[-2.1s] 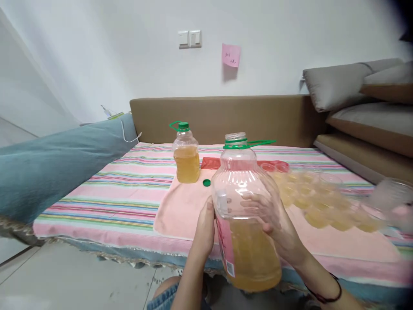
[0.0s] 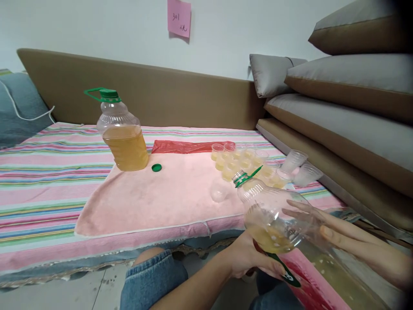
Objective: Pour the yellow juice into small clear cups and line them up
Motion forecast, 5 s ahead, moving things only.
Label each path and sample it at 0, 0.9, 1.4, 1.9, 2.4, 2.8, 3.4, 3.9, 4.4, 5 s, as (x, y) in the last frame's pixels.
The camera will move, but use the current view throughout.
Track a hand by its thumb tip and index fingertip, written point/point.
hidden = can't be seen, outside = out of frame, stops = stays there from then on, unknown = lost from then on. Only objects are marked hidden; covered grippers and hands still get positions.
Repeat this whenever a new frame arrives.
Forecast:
large open juice jug with pink label: (303, 250) (299, 250) (295, 247) (296, 247) (294, 243) (294, 242) (293, 241) stops
left hand: (290, 281)/(291, 250) (290, 275)/(286, 240) (289, 270)/(286, 238) (287, 265)/(284, 236) (286, 262)/(284, 236) (283, 258)/(283, 236) (281, 257)/(281, 235) stops
right hand: (314, 224)/(293, 204) (308, 225)/(295, 191) (301, 219)/(289, 191) (299, 216)/(286, 188) (295, 208)/(283, 185) (293, 209)/(281, 185) (291, 208)/(280, 186) stops

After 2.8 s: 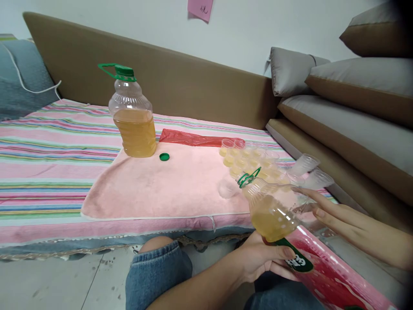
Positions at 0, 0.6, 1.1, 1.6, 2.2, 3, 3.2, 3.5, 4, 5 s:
large open juice jug with pink label: (310, 245) (309, 244) (308, 243) (308, 243) (308, 242) (308, 243) (308, 243) (309, 244) (307, 240) (252, 217)
left hand: (300, 260)/(295, 237) (298, 259)/(293, 236) (296, 256)/(294, 237) (297, 257)/(296, 239) (297, 257)/(296, 237) (296, 257)/(295, 237) (295, 256)/(295, 237) (296, 256)/(294, 237) (292, 251)/(290, 230) (223, 236)/(222, 195)
right hand: (311, 212)/(296, 187) (309, 211)/(295, 188) (308, 211)/(294, 186) (309, 214)/(292, 188) (309, 211)/(293, 188) (308, 210)/(292, 186) (310, 210)/(294, 186) (308, 209)/(294, 186) (306, 205)/(290, 183) unknown

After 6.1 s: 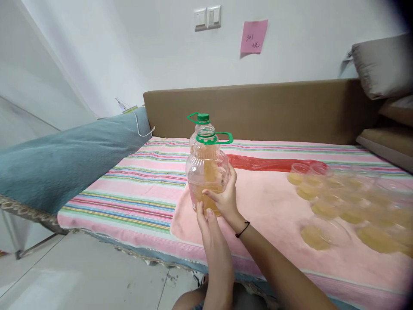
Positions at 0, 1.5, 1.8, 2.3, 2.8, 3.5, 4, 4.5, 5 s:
large open juice jug with pink label: (208, 175) (233, 170) stops
small clear plastic cup: (321, 234) (344, 228) (352, 226) (348, 223) stops
left hand: (207, 209)/(200, 200) (353, 235)/(322, 217) (364, 234)/(335, 217) (360, 228)/(329, 212) (361, 226)/(328, 216) (335, 222)/(300, 214) (338, 225)/(299, 215) (345, 228)/(305, 217) (345, 226)/(310, 218)
right hand: (202, 190)/(227, 162) (390, 254)/(374, 241) (396, 254)/(384, 242) outside/(398, 248) outside outside outside outside outside

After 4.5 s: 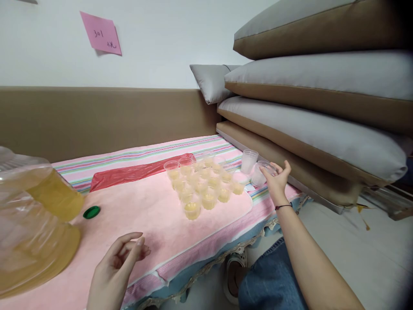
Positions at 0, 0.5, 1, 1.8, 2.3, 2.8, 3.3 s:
large open juice jug with pink label: (31, 241) (31, 241) (31, 241) (31, 241) (31, 241) (31, 241) outside
small clear plastic cup: (263, 171) (271, 164) (201, 193) (160, 236) (153, 245) stops
left hand: (146, 240)/(141, 236) (146, 238)/(143, 235) (140, 240)/(141, 233) (140, 251)/(139, 237) (72, 275)/(67, 257) outside outside
right hand: (260, 168)/(284, 160) (266, 162)/(294, 153) (188, 203)/(213, 166) (150, 247)/(167, 211) (118, 279)/(127, 232) (4, 294)/(55, 227) outside/(44, 212)

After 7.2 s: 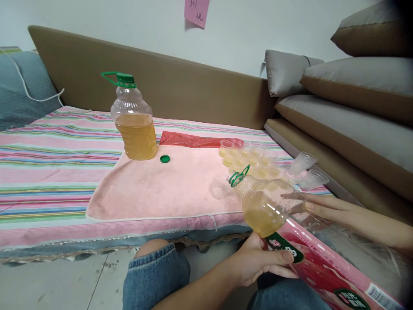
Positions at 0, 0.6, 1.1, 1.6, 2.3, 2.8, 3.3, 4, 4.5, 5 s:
large open juice jug with pink label: (303, 237) (301, 233) (301, 233) (301, 233) (300, 232) (300, 232) (300, 232) (300, 231) (295, 227) (276, 222)
left hand: (299, 263)/(290, 233) (297, 258)/(288, 231) (296, 258)/(288, 230) (297, 260)/(290, 230) (295, 259)/(289, 229) (297, 260)/(290, 230) (296, 259)/(289, 229) (296, 260)/(290, 228) (289, 250)/(282, 223) (252, 226)/(248, 195)

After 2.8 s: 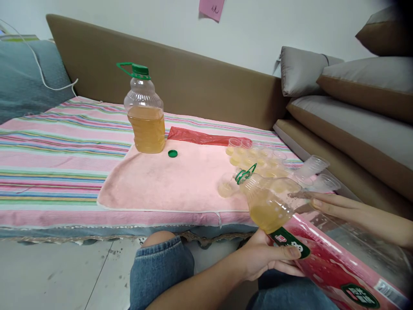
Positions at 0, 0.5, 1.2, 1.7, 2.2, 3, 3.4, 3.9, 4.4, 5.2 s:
large open juice jug with pink label: (312, 234) (312, 234) (312, 234) (307, 229) (289, 222) (169, 162) (145, 147) stops
small clear plastic cup: (226, 186) (226, 186) (226, 186) (226, 186) (226, 186) (226, 186) (226, 186) (227, 187) (228, 188) (219, 155)
left hand: (308, 262)/(300, 231) (308, 261)/(299, 231) (308, 262)/(299, 230) (300, 251)/(292, 224) (264, 224)/(258, 193) (133, 184)/(144, 174) (115, 188)/(126, 176) (133, 188)/(127, 179) (223, 198)/(213, 179) (225, 154)/(212, 142)

